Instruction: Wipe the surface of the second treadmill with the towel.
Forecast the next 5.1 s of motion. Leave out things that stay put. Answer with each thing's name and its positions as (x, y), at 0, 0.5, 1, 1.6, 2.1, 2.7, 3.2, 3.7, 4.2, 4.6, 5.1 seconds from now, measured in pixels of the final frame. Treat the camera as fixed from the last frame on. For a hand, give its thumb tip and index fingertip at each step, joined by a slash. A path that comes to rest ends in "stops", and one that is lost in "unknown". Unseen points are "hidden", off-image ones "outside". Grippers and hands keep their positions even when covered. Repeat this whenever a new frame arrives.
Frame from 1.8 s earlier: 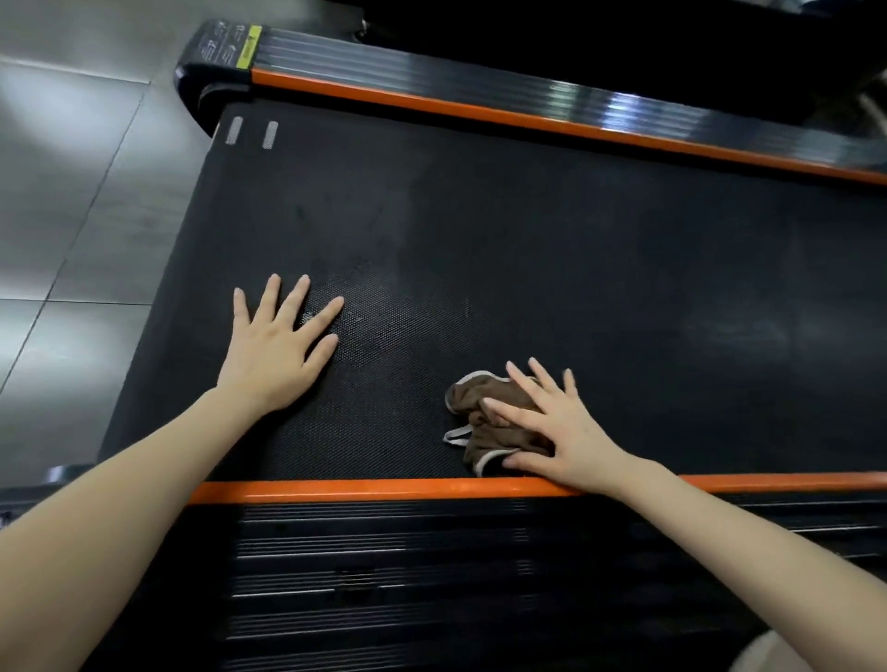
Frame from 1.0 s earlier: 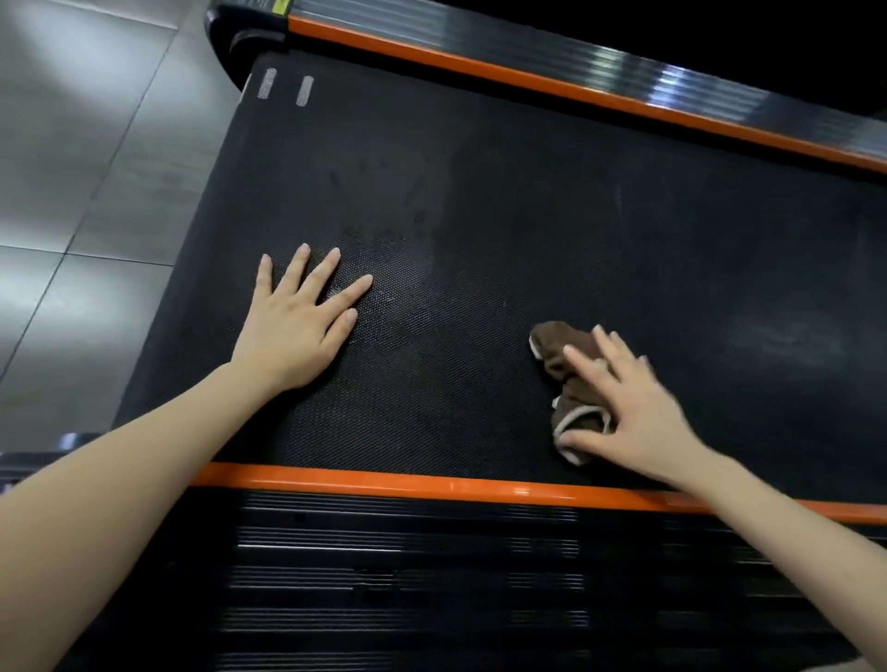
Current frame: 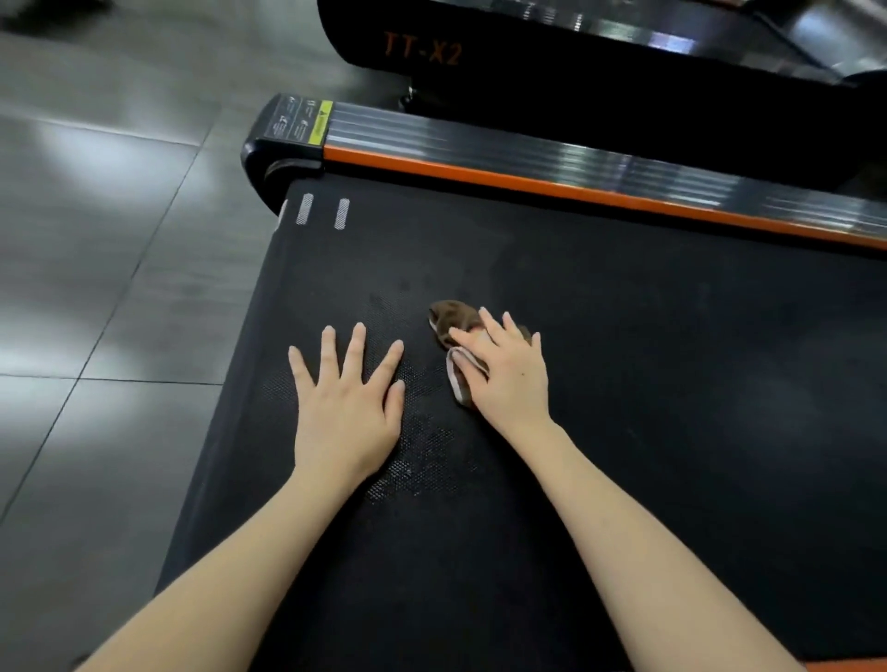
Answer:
brown towel with white trim: (464, 346) (448, 335) (470, 241) (483, 209) (392, 386) (377, 532) (392, 599) (342, 550) (329, 601) (350, 324) (332, 255)
left hand: (399, 381)/(394, 342) (391, 369)/(384, 348) (368, 295)/(367, 267) (368, 299)/(364, 273) (356, 300)/(357, 269) (302, 413)/(314, 373) (254, 447)/(269, 403) (182, 430)/(211, 395) (222, 434)/(227, 408) (183, 432)/(220, 403) (242, 337)/(240, 314)
right hand: (456, 347)/(451, 332) (440, 337)/(435, 324) (458, 252)/(460, 236) (483, 203)/(483, 201) (392, 413)/(381, 403) (379, 566)/(370, 518) (382, 570)/(386, 498) (325, 633)/(301, 580) (335, 643)/(304, 631) (329, 347)/(336, 328) (321, 267)/(322, 253)

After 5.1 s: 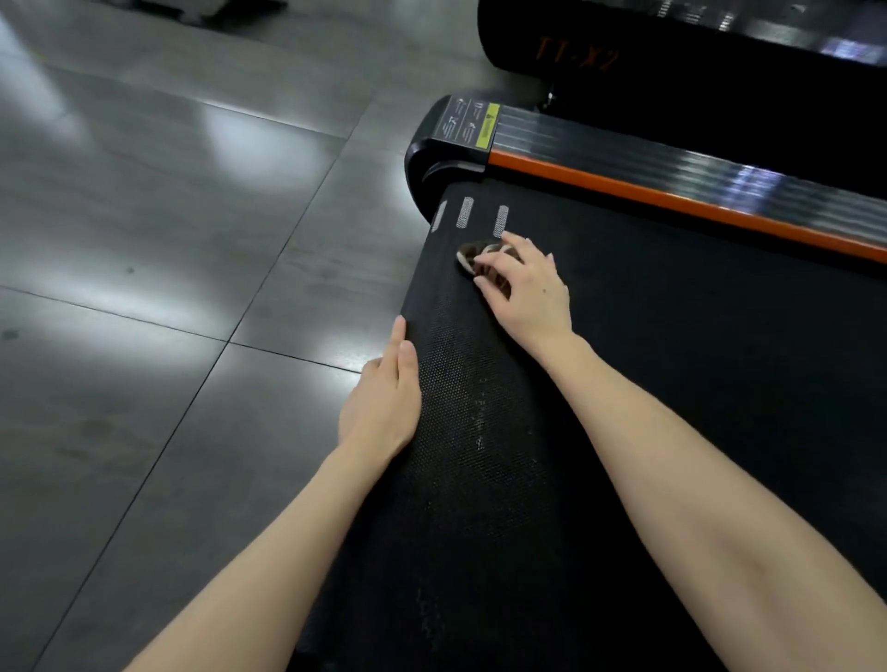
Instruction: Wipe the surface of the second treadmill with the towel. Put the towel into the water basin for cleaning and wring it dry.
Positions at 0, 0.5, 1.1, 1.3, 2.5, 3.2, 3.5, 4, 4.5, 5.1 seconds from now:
brown towel with white trim: (489, 263) (455, 221) (588, 204) (549, 225) (623, 610) (430, 388) (427, 420) outside hidden outside
left hand: (403, 338)/(397, 312) (406, 345)/(403, 313) (420, 343)/(401, 309) (420, 344)/(401, 311) (408, 360)/(422, 345) (267, 407)/(312, 428) (160, 489)/(196, 504) outside unknown
right hand: (477, 274)/(477, 260) (446, 245)/(438, 237) (580, 212)/(574, 202) (540, 247)/(531, 237) outside/(604, 653) (437, 421)/(404, 408) (423, 458)/(390, 427) outside unknown

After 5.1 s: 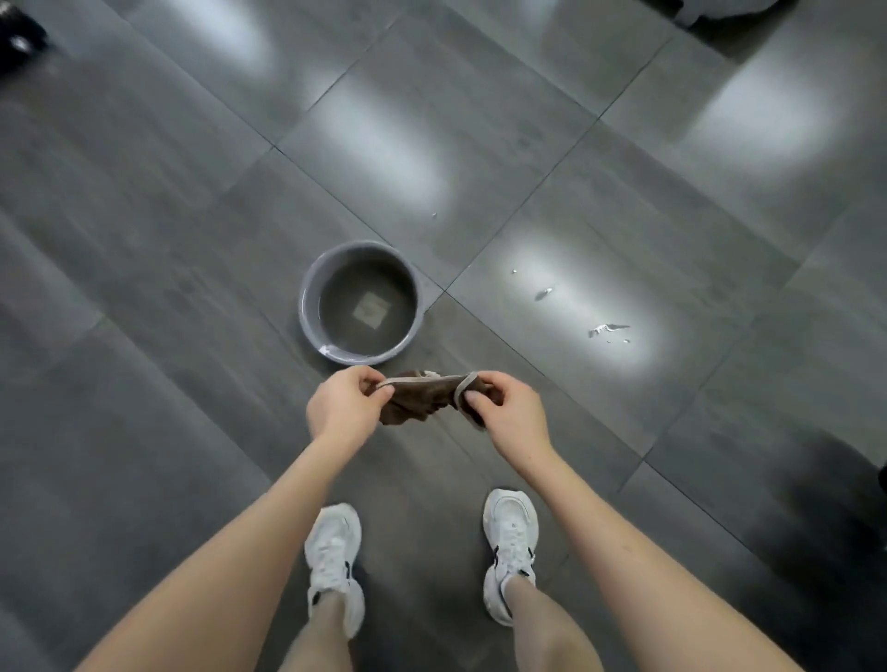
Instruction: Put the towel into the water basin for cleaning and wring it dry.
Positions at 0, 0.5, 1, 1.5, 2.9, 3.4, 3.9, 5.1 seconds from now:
brown towel with white trim: (423, 395) (357, 290) (366, 299) (369, 289) (350, 306) (345, 290) (354, 293) (362, 300)
left hand: (387, 378)/(383, 374) (302, 290)/(315, 280) (354, 279)/(362, 262) (366, 269)/(373, 271) (346, 263)/(355, 266) (349, 256)/(366, 281) (348, 257)/(359, 280) (351, 264)/(364, 274)
right hand: (467, 394)/(460, 381) (376, 327)/(374, 312) (364, 322)/(371, 286) (368, 294)/(366, 276) (369, 317)/(365, 286) (346, 304)/(333, 287) (341, 280)/(345, 291) (368, 304)/(382, 283)

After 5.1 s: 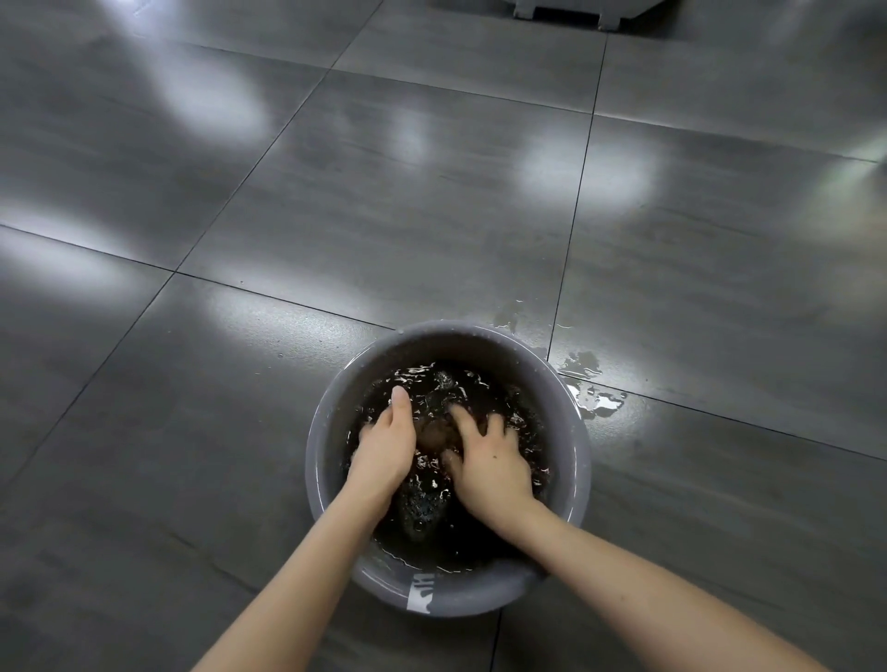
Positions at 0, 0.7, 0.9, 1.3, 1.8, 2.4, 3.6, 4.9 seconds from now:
brown towel with white trim: (434, 443) (451, 425) (453, 415) (435, 406) (435, 419) (440, 417) (423, 405) hidden
left hand: (399, 378)/(410, 397) (414, 352)/(444, 376) (412, 344)/(450, 378) (412, 357)/(442, 399) (406, 366)/(427, 417) (455, 354)/(444, 332) (413, 347)/(434, 366) unknown
right hand: (447, 446)/(454, 396) (463, 373)/(452, 367) (483, 357)/(443, 366) (449, 388)/(437, 418) (453, 392)/(443, 430) (454, 373)/(418, 387) (449, 362)/(434, 400) unknown

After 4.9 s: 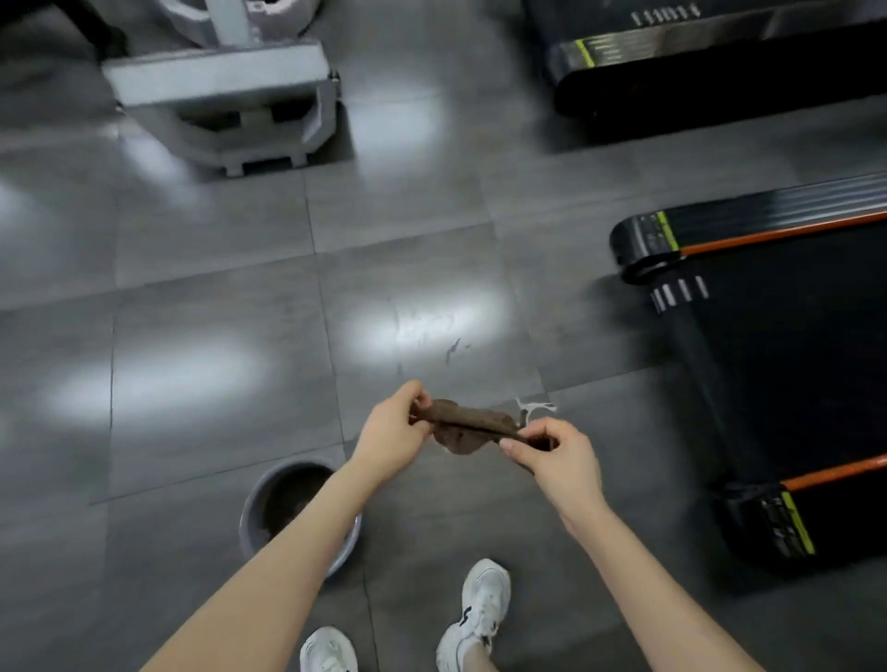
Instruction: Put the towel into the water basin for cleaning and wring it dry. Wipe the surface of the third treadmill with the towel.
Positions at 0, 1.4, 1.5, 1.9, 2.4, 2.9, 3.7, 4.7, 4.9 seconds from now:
brown towel with white trim: (468, 425) outside outside outside outside outside outside outside outside
left hand: (426, 427)/(425, 412) outside outside outside outside outside outside outside outside
right hand: (497, 439)/(516, 440) outside outside outside outside outside outside outside outside

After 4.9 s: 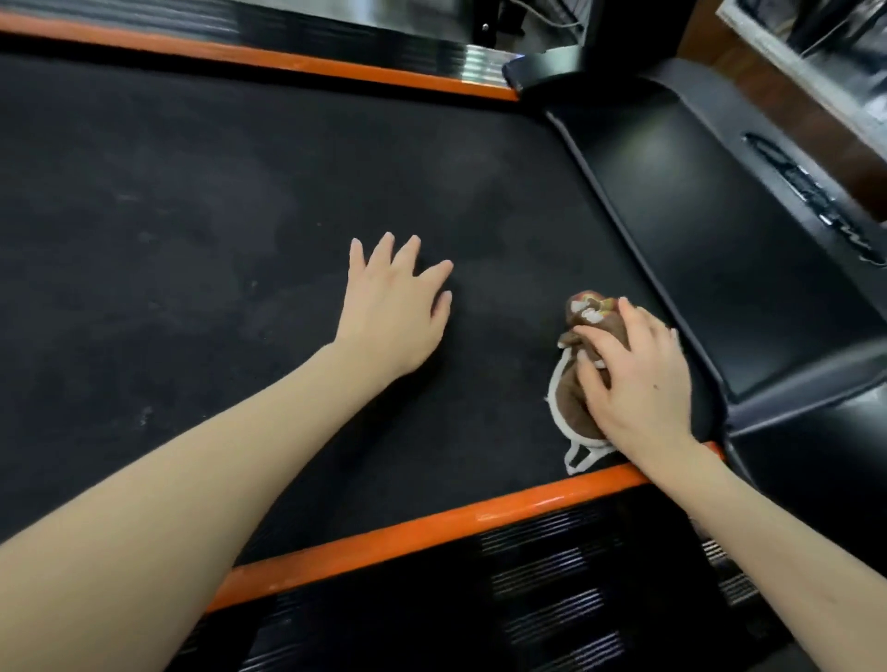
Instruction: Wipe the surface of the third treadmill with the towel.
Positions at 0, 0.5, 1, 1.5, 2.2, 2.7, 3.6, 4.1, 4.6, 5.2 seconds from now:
brown towel with white trim: (586, 374) (598, 368) (613, 338) (591, 289) (515, 133) (508, 128) (526, 241) (537, 281) (497, 307) (486, 348)
left hand: (445, 284)/(445, 251) (464, 250)/(453, 219) (464, 247)/(455, 211) (464, 246)/(456, 210) (446, 187)/(435, 156) (446, 188)/(436, 156) (443, 190)/(436, 159) (404, 283)/(389, 252) (401, 295)/(384, 257) (400, 295)/(387, 250)
right hand: (581, 353)/(580, 334) (578, 359)/(566, 327) (601, 329)/(584, 312) (559, 317)/(569, 270) (502, 140)/(505, 129) (491, 129)/(493, 129) (516, 264)/(508, 249) (518, 303)/(510, 272) (495, 327)/(480, 304) (461, 356)/(448, 336)

